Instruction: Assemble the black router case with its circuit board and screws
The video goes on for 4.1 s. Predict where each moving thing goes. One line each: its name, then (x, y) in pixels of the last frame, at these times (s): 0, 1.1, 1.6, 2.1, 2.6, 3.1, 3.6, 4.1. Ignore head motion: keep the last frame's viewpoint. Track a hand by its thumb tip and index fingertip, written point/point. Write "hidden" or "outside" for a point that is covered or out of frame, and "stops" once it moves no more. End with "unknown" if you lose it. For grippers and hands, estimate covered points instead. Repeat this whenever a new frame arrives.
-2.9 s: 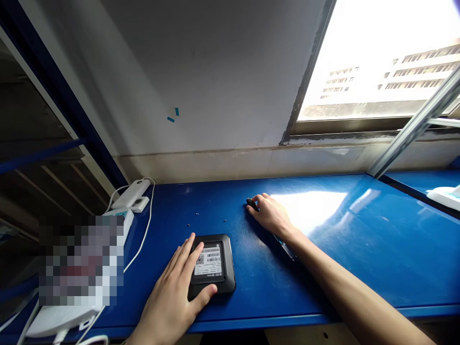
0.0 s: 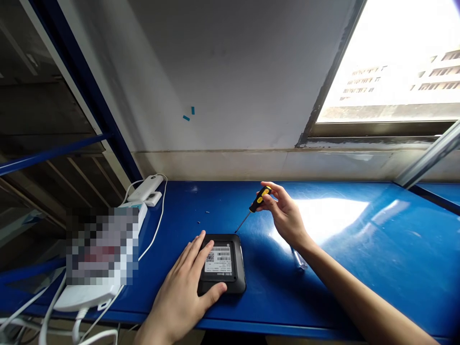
yellow and black screwdriver: (255, 205) (228, 217) (235, 211) (248, 220) (244, 226) (245, 227) (247, 213) (232, 208)
tiny metal screw: (198, 222) (198, 222) (208, 223) (235, 261) (233, 273) (235, 274) hidden hidden
right hand: (265, 193)/(261, 184) (237, 219)/(242, 212) (247, 207)/(250, 201) (255, 200)/(249, 197) (248, 207)/(242, 203) (250, 208)/(242, 202) (257, 198)/(254, 196) (240, 208)/(247, 205)

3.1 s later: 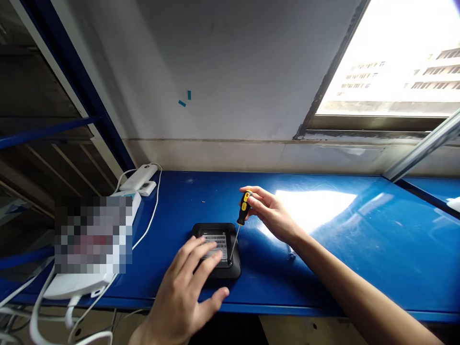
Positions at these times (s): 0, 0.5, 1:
yellow and black screwdriver: (242, 216) (244, 202) (229, 197)
left hand: (222, 281)/(223, 252) (228, 284)/(234, 265) (226, 283)/(233, 265)
right hand: (248, 197)/(240, 191) (255, 188)/(252, 185) (238, 198)/(245, 195)

